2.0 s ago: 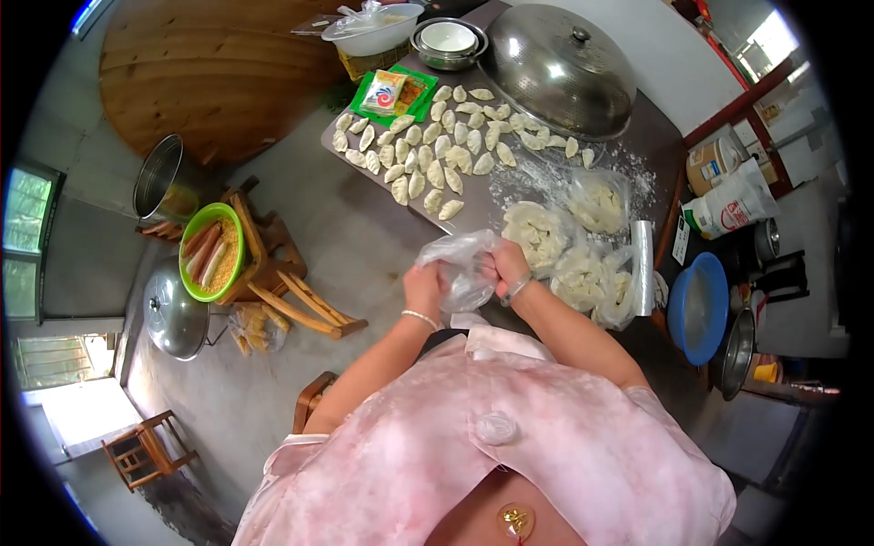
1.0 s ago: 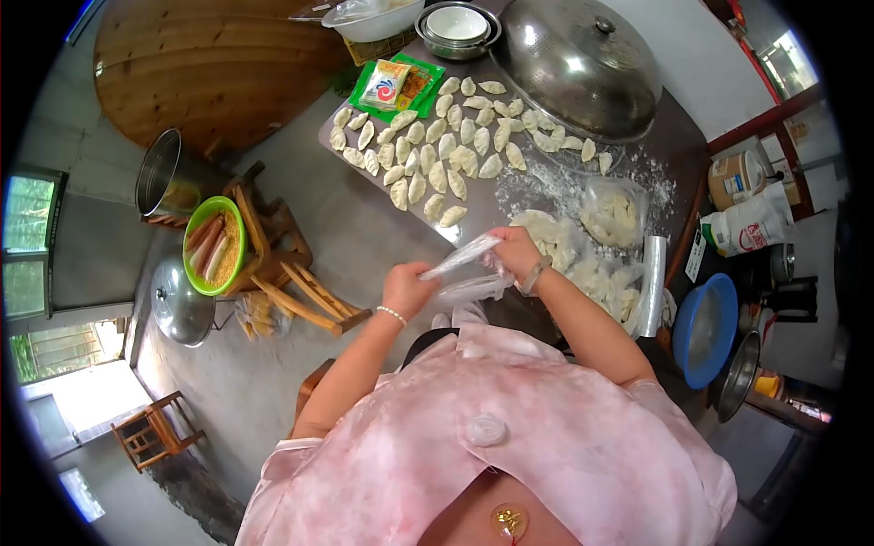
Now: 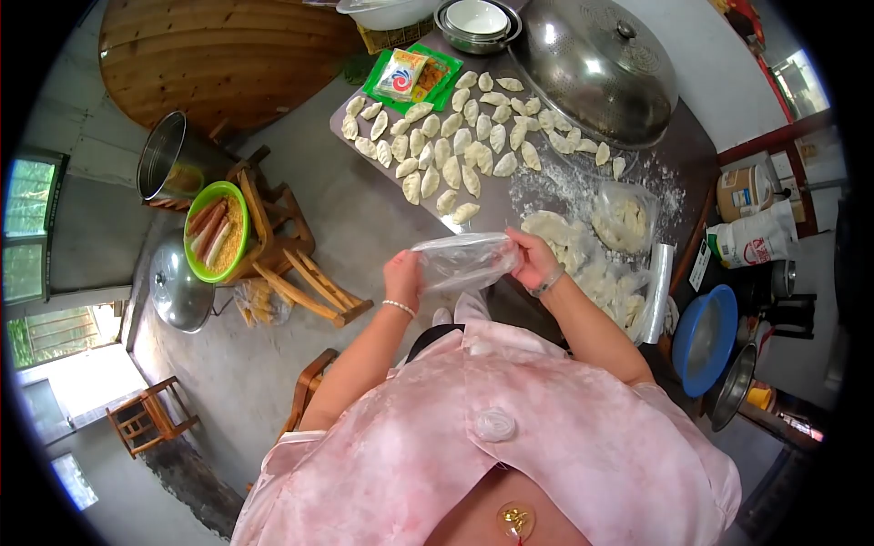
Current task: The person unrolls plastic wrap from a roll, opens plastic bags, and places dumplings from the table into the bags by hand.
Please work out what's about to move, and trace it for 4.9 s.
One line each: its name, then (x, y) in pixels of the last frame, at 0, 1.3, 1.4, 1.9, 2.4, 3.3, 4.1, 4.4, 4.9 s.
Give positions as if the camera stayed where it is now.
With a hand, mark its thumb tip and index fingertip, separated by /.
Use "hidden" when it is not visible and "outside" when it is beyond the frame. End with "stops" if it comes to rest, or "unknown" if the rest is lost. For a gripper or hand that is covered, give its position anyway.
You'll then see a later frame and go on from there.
clear plastic bag: (464, 261) (512, 221) (514, 218) (511, 212) (508, 211) (515, 202) stops
plastic bag full of dumplings: (552, 240) (558, 266) stops
pale dumpling: (530, 156) (530, 156) (530, 156) (530, 156) (530, 156) (529, 154) (527, 193) stops
left hand: (417, 252)/(416, 259) (487, 232)/(485, 237) (489, 232)/(484, 235) (507, 237)/(510, 217) (501, 246)/(504, 238) (512, 227)/(520, 212) (507, 244)/(511, 237) (512, 224)/(516, 215) (498, 245)/(509, 235)
right hand: (506, 227)/(504, 235) (568, 235)/(566, 230) (555, 227)/(552, 220) (536, 246)/(525, 241) (530, 213)/(517, 203) (529, 163)/(538, 153) (543, 214)/(538, 201) (539, 206)/(529, 194) (572, 164)/(577, 160)

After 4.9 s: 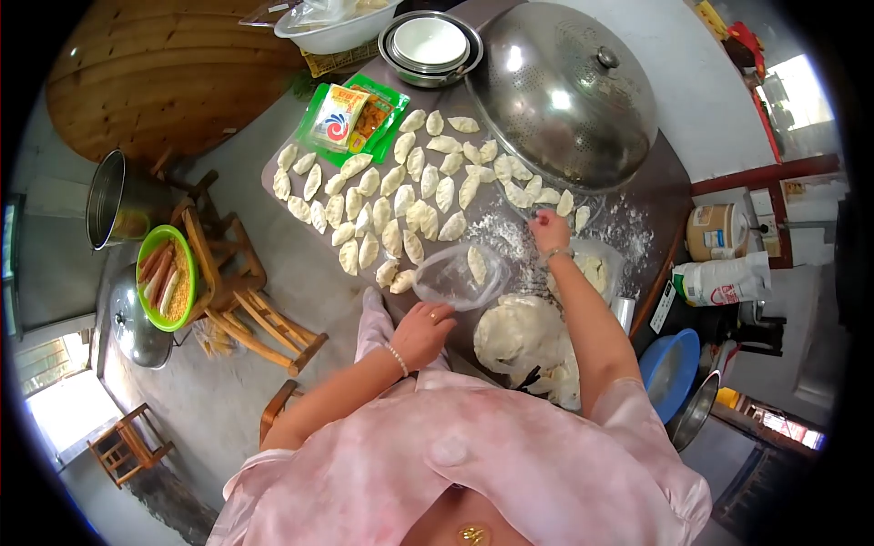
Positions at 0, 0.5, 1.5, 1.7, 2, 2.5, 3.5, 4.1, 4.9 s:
pale dumpling: (533, 188) (533, 179) (461, 280) stops
pale dumpling: (518, 195) (518, 195) (518, 195) (518, 195) (518, 195) (510, 193) (435, 299) (443, 293) (443, 293)
left hand: (440, 332)/(452, 323) (401, 339)/(409, 334) (438, 325)/(443, 320) (439, 323)/(443, 318) (430, 324)/(436, 317) (427, 324)/(436, 315) (426, 326)/(431, 318) (428, 320)/(439, 310) (428, 328)/(441, 320)
right hand: (529, 220)/(536, 215) (524, 184)/(538, 185) (480, 293)/(473, 280) (500, 281)/(495, 272) (530, 226)/(529, 218) (510, 203)/(519, 191) (470, 292)/(464, 284) (573, 223)/(579, 217) (587, 216)/(594, 201)

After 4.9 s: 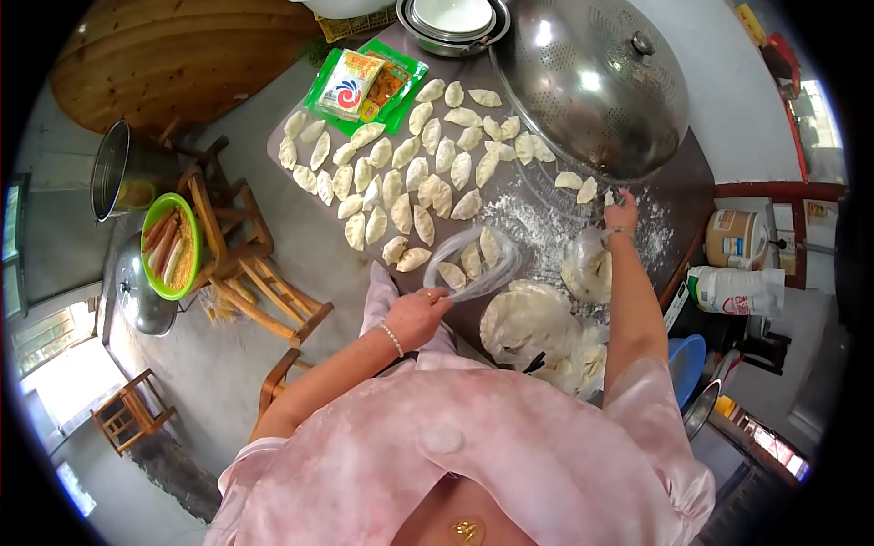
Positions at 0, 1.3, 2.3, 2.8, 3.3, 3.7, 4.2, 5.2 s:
pale dumpling: (609, 199) (458, 248) stops
pale dumpling: (587, 191) (587, 191) (573, 203) (490, 262) (484, 294) (478, 291) stops
pale dumpling: (568, 180) (568, 180) (568, 180) (568, 180) (568, 180) (568, 180) (562, 179) (525, 259)
left hand: (434, 313)/(447, 305) (428, 260)/(441, 238) (462, 309)/(479, 296) (476, 324)/(493, 309) (473, 329)/(490, 316) (466, 326)/(482, 314) (443, 315)/(458, 301) (451, 312)/(460, 303)
right hand: (609, 207)/(617, 191) (528, 249)/(529, 240) (578, 193)/(579, 193) (492, 256)/(488, 247) (497, 292)/(491, 272) (499, 279)/(496, 271) (569, 196)/(570, 164) (513, 269)/(517, 264)

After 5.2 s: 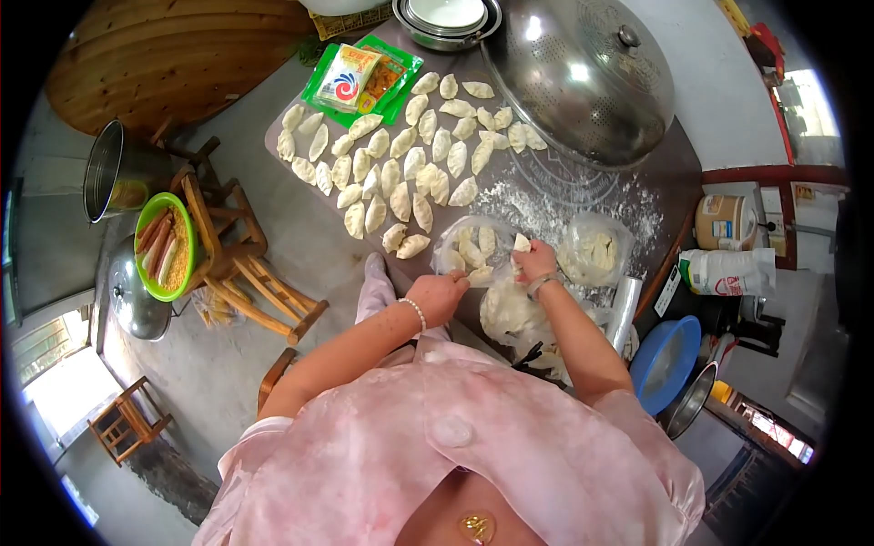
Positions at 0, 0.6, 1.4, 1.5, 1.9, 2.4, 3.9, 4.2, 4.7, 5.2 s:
pale dumpling: (522, 243) (503, 244) (503, 244) (503, 244) (503, 244) (503, 244) hidden hidden hidden hidden
pale dumpling: (412, 246) (412, 246) (412, 246) (412, 247) (417, 244) (431, 246) hidden hidden hidden hidden
pale dumpling: (464, 192) (464, 192) (464, 192) (464, 192) (464, 192) (464, 192) (464, 192) (464, 192) (468, 204) (488, 253)
left hand: (453, 296)/(461, 287) (433, 285)/(431, 267) (399, 276)/(395, 261) (400, 272)/(395, 259) (408, 258)/(407, 261) (426, 269)/(427, 259) (424, 260)/(419, 256) (413, 283)/(411, 280) (449, 292)/(462, 271) (459, 310)/(474, 297)
right hand: (511, 253)/(515, 249) (528, 238)/(530, 219) (445, 261)/(443, 246) (421, 259)/(423, 241) (411, 251)/(425, 240) (430, 253)/(437, 242) (494, 236)/(494, 230) (474, 197)/(462, 180) (484, 208)/(483, 201) (490, 260)/(490, 246)

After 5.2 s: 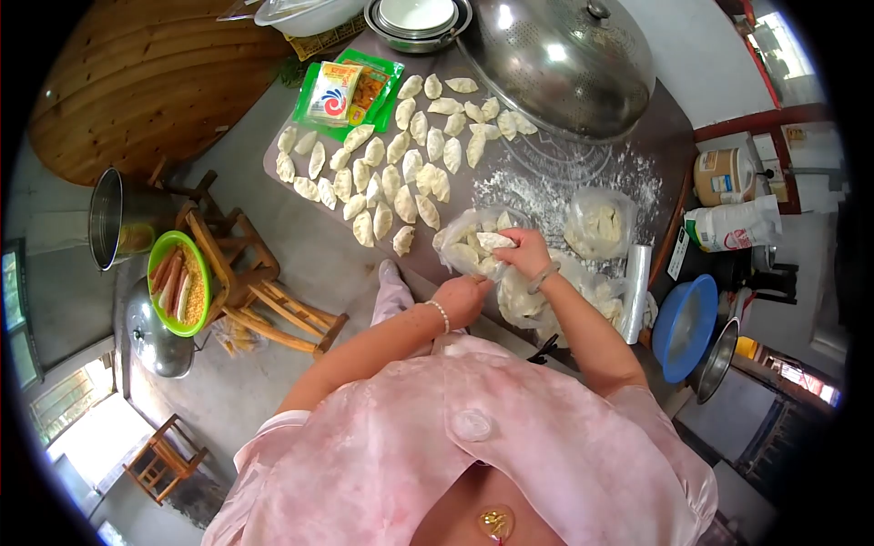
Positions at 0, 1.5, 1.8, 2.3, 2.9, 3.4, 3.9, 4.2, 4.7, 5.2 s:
pale dumpling: (403, 240) (399, 248) (402, 241) (492, 238) hidden hidden hidden hidden hidden hidden
clump of pale dumplings: (433, 182) (433, 182) (433, 182) (433, 182) (433, 182) (433, 182) (429, 181) (479, 178) (492, 229) hidden
left hand: (477, 301)/(488, 286) (433, 296)/(438, 289) (437, 291)/(435, 286) (469, 224)/(467, 215) (467, 213)/(466, 202) (447, 271)/(444, 255) (442, 273)/(433, 259) (466, 257)/(437, 234) (446, 242)/(439, 243) (446, 252)/(440, 251)
right hand: (499, 248)/(497, 234) (405, 244)/(401, 241) (408, 244)/(407, 232) (486, 244)/(489, 238) (505, 230)/(506, 219) (444, 184)/(454, 177) (435, 192)/(443, 174) (484, 173)/(483, 166) (499, 237)/(498, 219) (464, 218)/(462, 207)

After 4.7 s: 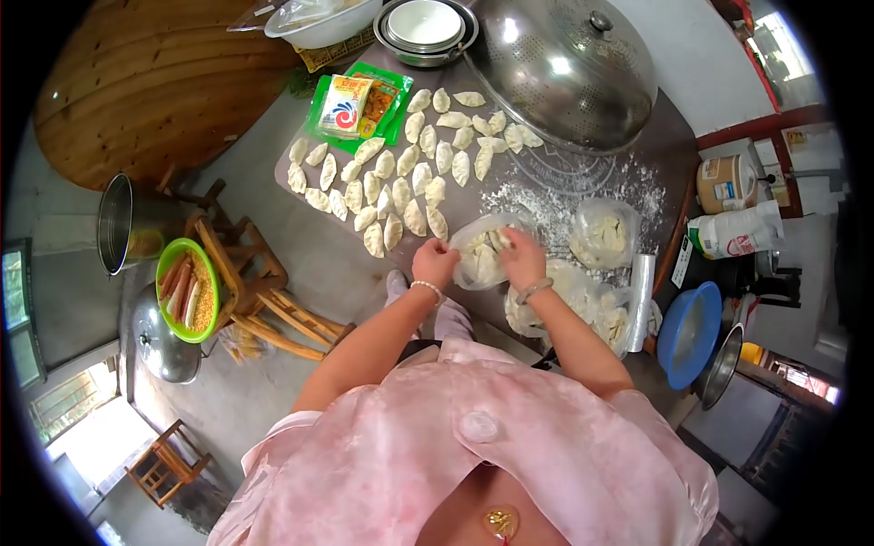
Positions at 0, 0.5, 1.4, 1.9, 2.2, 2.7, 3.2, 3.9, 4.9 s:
pale dumpling: (437, 221) (437, 221) (461, 199) (524, 223) (489, 242) hidden hidden hidden hidden
pale dumpling: (414, 217) (414, 217) (414, 217) (414, 217) (414, 217) (414, 217) (414, 217) (411, 211) (457, 261)
left hand: (455, 253)/(448, 254) (455, 263)/(448, 262) (437, 269)/(435, 257) (490, 285)/(493, 279) (507, 297)/(509, 296) (506, 301)/(506, 296) (458, 259)/(454, 256) (449, 267)/(443, 269) (444, 270)/(442, 273)
right hand: (506, 248)/(505, 231) (473, 230)/(471, 219) (468, 207)/(461, 193) (526, 222)/(519, 218) (490, 242)/(484, 234) (524, 251)/(520, 247) (506, 231)/(498, 219) (405, 220)/(422, 207) (468, 267)/(460, 249)

